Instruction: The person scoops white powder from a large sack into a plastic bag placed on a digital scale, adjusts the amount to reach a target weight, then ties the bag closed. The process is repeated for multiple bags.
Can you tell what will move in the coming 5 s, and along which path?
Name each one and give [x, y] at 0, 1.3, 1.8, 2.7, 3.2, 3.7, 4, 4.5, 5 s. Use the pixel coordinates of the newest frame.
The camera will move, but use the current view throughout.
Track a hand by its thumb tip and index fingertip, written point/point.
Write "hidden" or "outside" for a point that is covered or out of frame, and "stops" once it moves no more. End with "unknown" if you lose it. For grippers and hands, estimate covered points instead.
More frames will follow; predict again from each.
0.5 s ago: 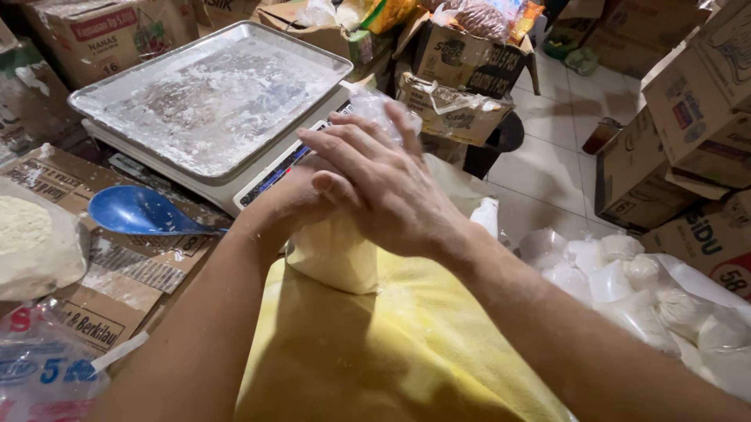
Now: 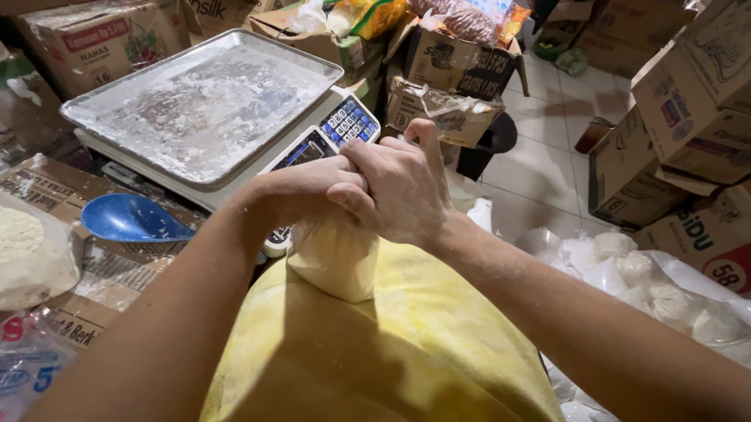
small plastic bag of white powder: [333, 252] [341, 251] [373, 236] [379, 234] [368, 250] [451, 284] [405, 208] [359, 231] [372, 255]
left hand: [368, 217]/[372, 218] [372, 222]/[376, 221] [398, 205]/[405, 209] [435, 239]/[426, 213] [393, 233]/[400, 234] [403, 184]/[413, 187] [378, 197]/[385, 191] [361, 217]/[365, 221] [396, 223]/[399, 208]
right hand: [330, 188]/[349, 159] [368, 192]/[383, 244] [400, 198]/[396, 227] [450, 221]/[454, 249] [453, 224]/[426, 229] [409, 233]/[396, 236] [379, 224]/[367, 231] [370, 244]/[362, 237] [413, 205]/[388, 213]

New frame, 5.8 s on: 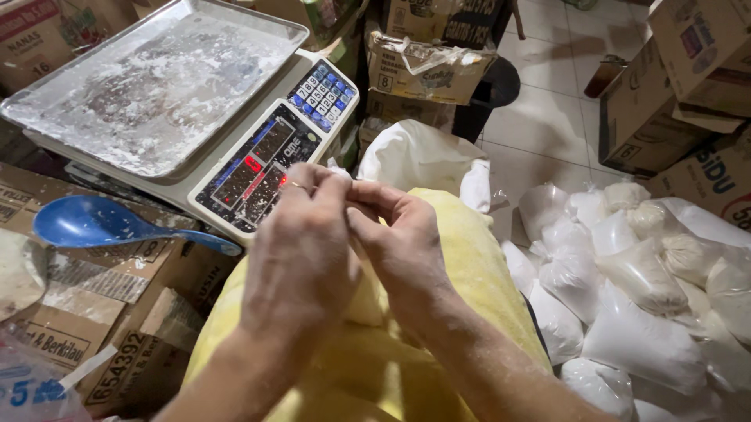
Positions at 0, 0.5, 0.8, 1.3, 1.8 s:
small plastic bag of white powder: [361, 275] [350, 278] [347, 270] [359, 267] [368, 273]
left hand: [343, 218]/[341, 186] [346, 218]/[354, 202] [331, 203]/[328, 188] [332, 206]/[343, 198] [383, 226]/[371, 219]
right hand: [341, 214]/[331, 191] [343, 212]/[337, 207] [349, 214]/[343, 210] [361, 211]/[344, 204] [392, 223]/[388, 190]

